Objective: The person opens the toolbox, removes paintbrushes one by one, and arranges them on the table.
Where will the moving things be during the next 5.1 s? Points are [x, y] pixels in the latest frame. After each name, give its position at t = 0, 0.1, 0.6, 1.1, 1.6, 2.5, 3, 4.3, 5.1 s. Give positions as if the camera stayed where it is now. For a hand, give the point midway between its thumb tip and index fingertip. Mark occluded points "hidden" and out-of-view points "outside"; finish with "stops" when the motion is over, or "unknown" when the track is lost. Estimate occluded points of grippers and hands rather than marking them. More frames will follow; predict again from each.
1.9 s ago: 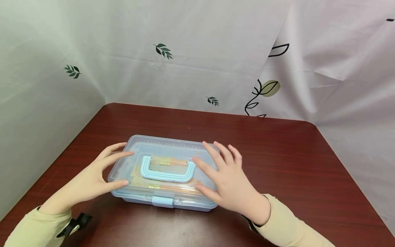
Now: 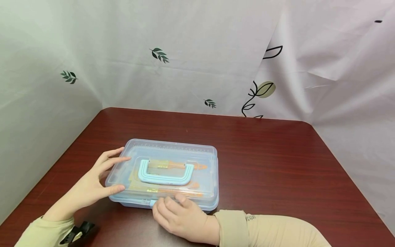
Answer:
right hand: [153, 211] [153, 211] [154, 213] [155, 211] [155, 215] [150, 208] [152, 210] [153, 237] [160, 232]

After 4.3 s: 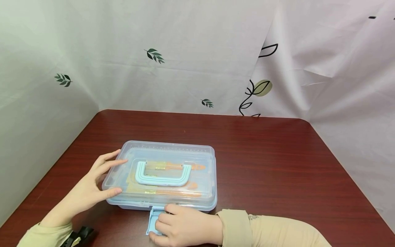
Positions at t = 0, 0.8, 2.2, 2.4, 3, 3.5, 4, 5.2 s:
right hand: [151, 239] [159, 234] [162, 219] [169, 208] [191, 182] [198, 186] [200, 189] [198, 189]

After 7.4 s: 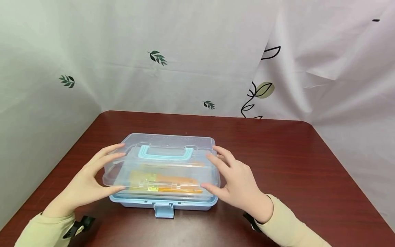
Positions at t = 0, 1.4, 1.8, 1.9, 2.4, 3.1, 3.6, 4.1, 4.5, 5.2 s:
blue plastic toolbox with clear lid: [163, 174] [164, 169] [165, 166] stops
left hand: [121, 174] [117, 147] [121, 134] [122, 133] [125, 122] [116, 110] [119, 120] [121, 119] [119, 121] [110, 124]
right hand: [200, 171] [210, 149] [212, 138] [211, 136] [211, 128] [211, 120] [211, 118] [213, 124] [214, 125] [213, 129]

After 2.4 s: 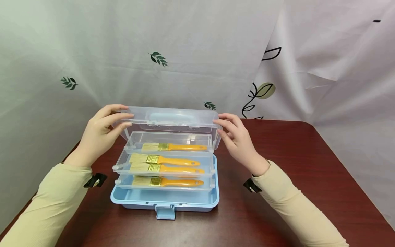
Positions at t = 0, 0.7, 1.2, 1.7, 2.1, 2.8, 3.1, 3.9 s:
left hand: [126, 121] [118, 110] [120, 120] [122, 119] [120, 121] [111, 124] [112, 121] [110, 114]
right hand: [213, 126] [213, 119] [213, 118] [215, 123] [215, 125] [215, 129] [217, 126] [221, 124]

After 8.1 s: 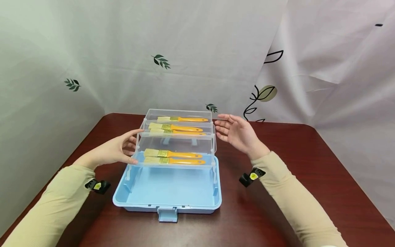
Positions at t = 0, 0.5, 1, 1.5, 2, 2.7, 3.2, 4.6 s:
paintbrush with orange-yellow handle: [183, 119] [183, 119] [183, 119] [183, 119] [184, 119] [184, 118] [184, 119] [187, 100]
right hand: [222, 116] [199, 99] [189, 112] [186, 116] [188, 117] [188, 119] [189, 120] [192, 106]

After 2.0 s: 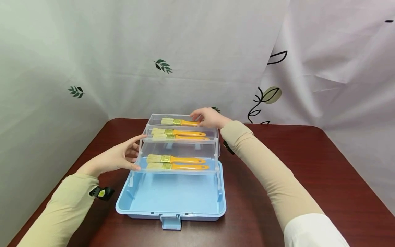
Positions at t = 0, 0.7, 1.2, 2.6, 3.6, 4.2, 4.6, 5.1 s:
paintbrush with orange-yellow handle: [186, 123] [187, 122] [187, 123] [189, 104] [212, 114] [220, 134] [226, 138] [239, 137]
right hand: [190, 121] [190, 123] [192, 124] [194, 109] [214, 120] [219, 139] [225, 143] [236, 142]

